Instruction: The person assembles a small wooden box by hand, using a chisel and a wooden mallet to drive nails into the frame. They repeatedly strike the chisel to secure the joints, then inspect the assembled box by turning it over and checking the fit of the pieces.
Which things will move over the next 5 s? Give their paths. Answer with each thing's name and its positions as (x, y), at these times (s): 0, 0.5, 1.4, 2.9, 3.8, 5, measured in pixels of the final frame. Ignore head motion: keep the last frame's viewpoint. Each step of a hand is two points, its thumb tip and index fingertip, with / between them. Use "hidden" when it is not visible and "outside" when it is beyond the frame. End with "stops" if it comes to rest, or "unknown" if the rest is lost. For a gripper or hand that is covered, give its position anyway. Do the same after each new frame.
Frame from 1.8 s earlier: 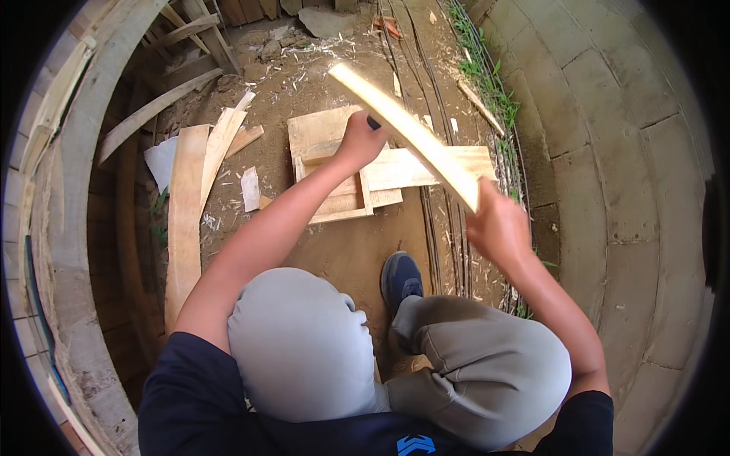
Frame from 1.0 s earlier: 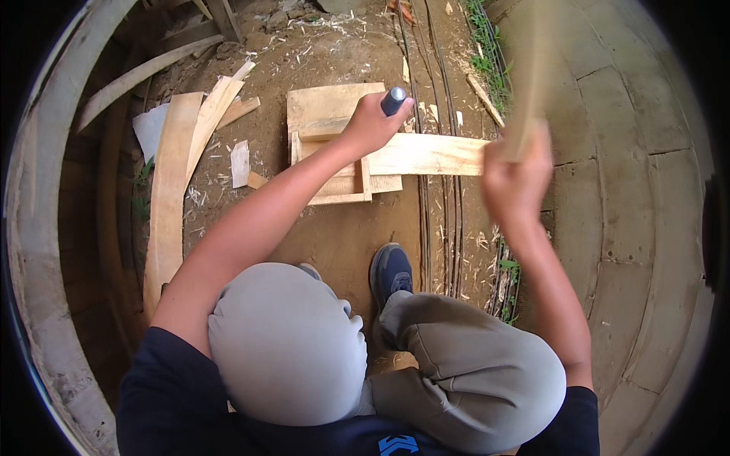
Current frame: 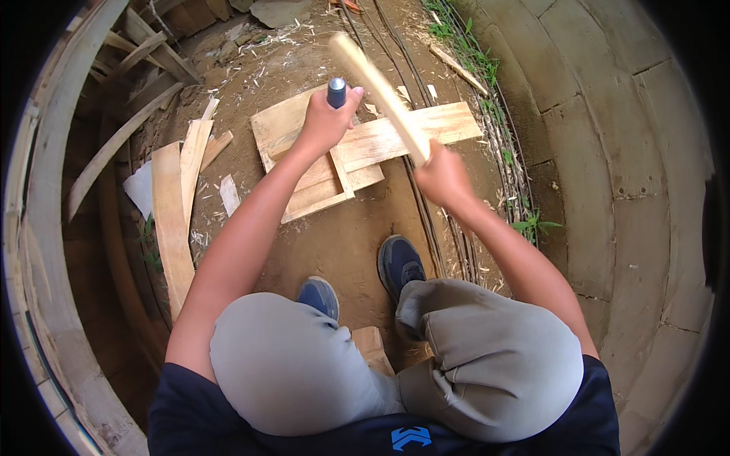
blue-handled chisel: (336, 103) (303, 68) (327, 104) (337, 112) (321, 95) (323, 109)
long wooden stick mallet: (386, 95) (358, 146) (383, 108) (315, 77) (381, 129) (375, 136)
left hand: (362, 89)/(352, 111) (321, 40)/(312, 56) (349, 86)/(343, 109) (356, 96)/(351, 112) (343, 77)/(335, 97) (344, 82)/(335, 105)
right hand: (423, 166)/(427, 158) (403, 202)/(401, 193) (429, 178)/(425, 164) (422, 143)/(422, 126) (417, 188)/(418, 181) (409, 194)/(411, 187)

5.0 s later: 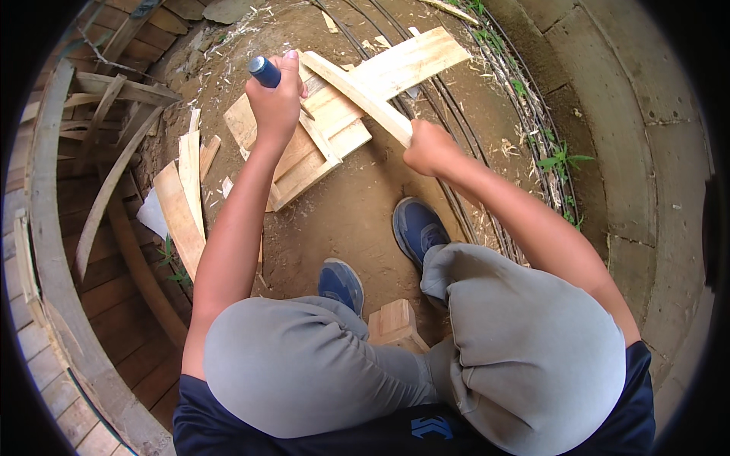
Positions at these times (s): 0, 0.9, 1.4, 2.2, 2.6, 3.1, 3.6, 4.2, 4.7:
blue-handled chisel: (281, 88) (293, 77) (287, 77) (289, 80) (275, 76) (236, 53) (270, 80) (272, 75) (272, 71)
long wooden stick mallet: (359, 96) outside outside outside (369, 27) (359, 100) (359, 99) outside (254, 27)
left hand: (294, 52)/(293, 79) (311, 54)/(315, 80) (307, 55)/(308, 79) (308, 54)/(310, 81) (291, 47)/(291, 73) (237, 18)/(233, 35) (280, 47)/(277, 73) (283, 48)/(288, 73) (284, 50)/(291, 63)
right hand: (413, 151)/(415, 142) (380, 18)/outside (393, 29)/outside (426, 52)/(420, 32) (420, 97)/(421, 86) (421, 153)/(421, 144) (418, 155)/(417, 146) outside (397, 86)/(398, 67)

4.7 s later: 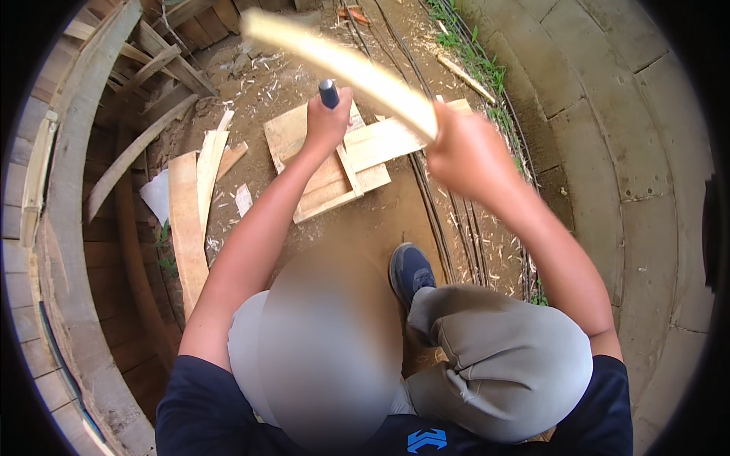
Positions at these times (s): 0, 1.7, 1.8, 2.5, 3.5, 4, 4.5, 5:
blue-handled chisel: (331, 103) (283, 113) (277, 127) (285, 151) (278, 150) stops
long wooden stick mallet: (348, 65) (401, 121) (401, 119) (453, 203) (459, 207) stops
left hand: (347, 89)/(348, 102) (313, 113)/(298, 118) (310, 129)/(297, 124) (306, 159)/(293, 152) (304, 168)/(298, 140) stops
right hand: (437, 149)/(440, 135) (410, 174)/(423, 165) (411, 174)/(424, 168) (452, 239)/(473, 229) (364, 139)/(384, 123) (363, 138)/(383, 121) (360, 142)/(381, 127) (365, 149)/(382, 129)

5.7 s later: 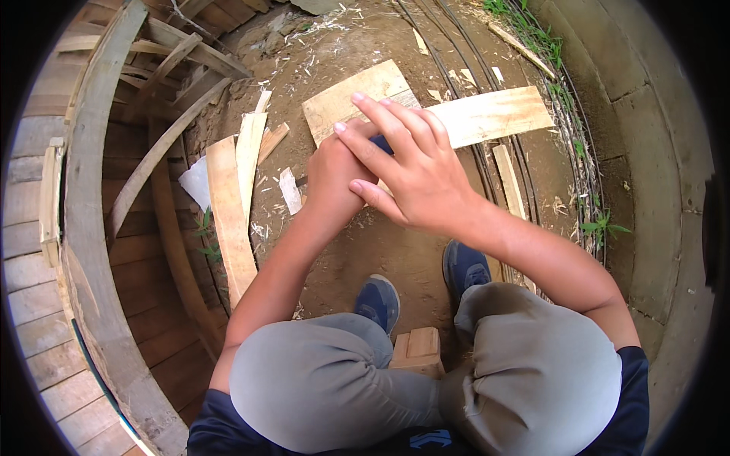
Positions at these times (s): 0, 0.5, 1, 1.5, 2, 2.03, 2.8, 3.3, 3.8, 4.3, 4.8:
blue-handled chisel: (356, 154) (370, 158) (232, 132) (241, 136) (303, 177) (302, 177) (306, 183) (358, 61) (380, 105) (378, 101) (391, 94)
wooden box frame with long plank: (428, 128) (428, 128) (422, 134) (423, 132) (418, 110) (416, 111) (424, 134) stops
left hand: (385, 151)/(381, 132) (404, 158)/(392, 140) (240, 78)/(251, 85) (270, 94)/(270, 107) (336, 170)/(322, 182) (335, 169)/(321, 181) (335, 166)/(321, 178) (401, 22)/(376, 53) (389, 82)/(389, 93) (392, 78)/(388, 88) (401, 59)/(393, 58)
right hand: (363, 179)/(349, 126) (444, 189)/(439, 165) (510, 116)/(508, 127) (505, 115)/(500, 115) (491, 74)/(493, 81) (490, 74)/(493, 81) (499, 113)/(494, 116) (501, 201)/(517, 185) (501, 220)/(513, 203) (500, 229)/(514, 209) (497, 238)/(506, 222)

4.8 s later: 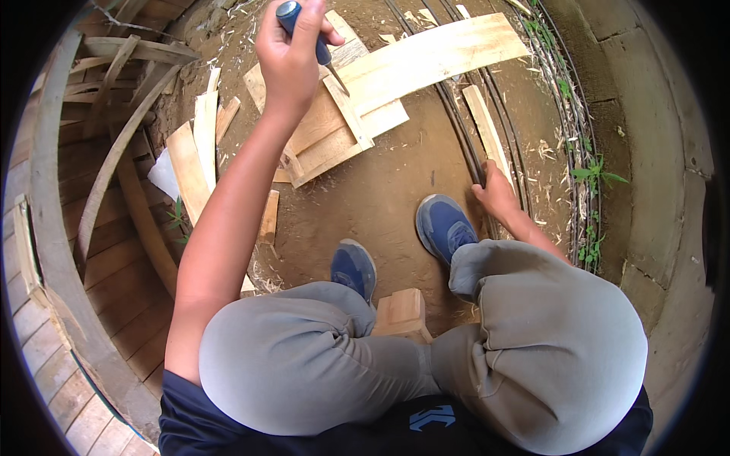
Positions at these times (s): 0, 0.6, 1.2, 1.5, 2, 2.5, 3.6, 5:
blue-handled chisel: (313, 46) (308, 51) (307, 52) (296, 50) (306, 53) (309, 44) (323, 37) (321, 47)
long wooden stick mallet: (493, 150) (498, 159) (496, 149) (500, 144) (530, 135) (648, 200) outside (251, 49)
left hand: (315, 5)/(309, 6) (303, 11)/(305, 19) (317, 8)/(317, 33) (300, 3)/(304, 28) (322, 16)/(324, 43) (336, 12)/(329, 45) (334, 10)/(338, 35) (341, 25)/(344, 47)
right hand: (478, 186)/(486, 169) (503, 184)/(515, 169) (507, 192)/(515, 178) (511, 183)/(521, 171) (520, 197)/(532, 182) (585, 241)/(606, 213) (475, 36)/(466, 7) (477, 106)/(480, 77)

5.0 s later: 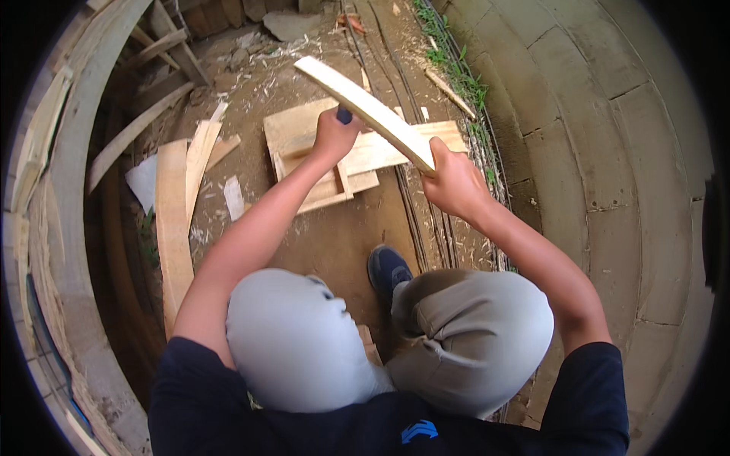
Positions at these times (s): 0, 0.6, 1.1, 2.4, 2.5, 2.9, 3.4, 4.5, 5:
blue-handled chisel: (343, 119) (331, 105) (337, 98) (331, 117) (339, 114) (340, 118) (347, 114) (344, 107) (334, 98)
long wooden stick mallet: (371, 111) (377, 162) (380, 162) (543, 53) (376, 86) (357, 104) (362, 94) (396, 142) (381, 152)
left hand: (362, 108)/(357, 124) (346, 86)/(342, 99) (354, 78)/(344, 95) (346, 109)/(336, 123) (355, 107)/(347, 123) (360, 101)/(354, 116) (363, 103)/(358, 117) (362, 100)/(356, 113) (352, 76)/(340, 94)
right hand: (435, 175)/(439, 159) (414, 210)/(415, 202) (416, 209)/(414, 201) (489, 103)/(496, 84) (434, 160)/(436, 144) (438, 156)/(437, 143) (431, 166)/(433, 153) (412, 197)/(414, 189) (411, 198)/(410, 191)

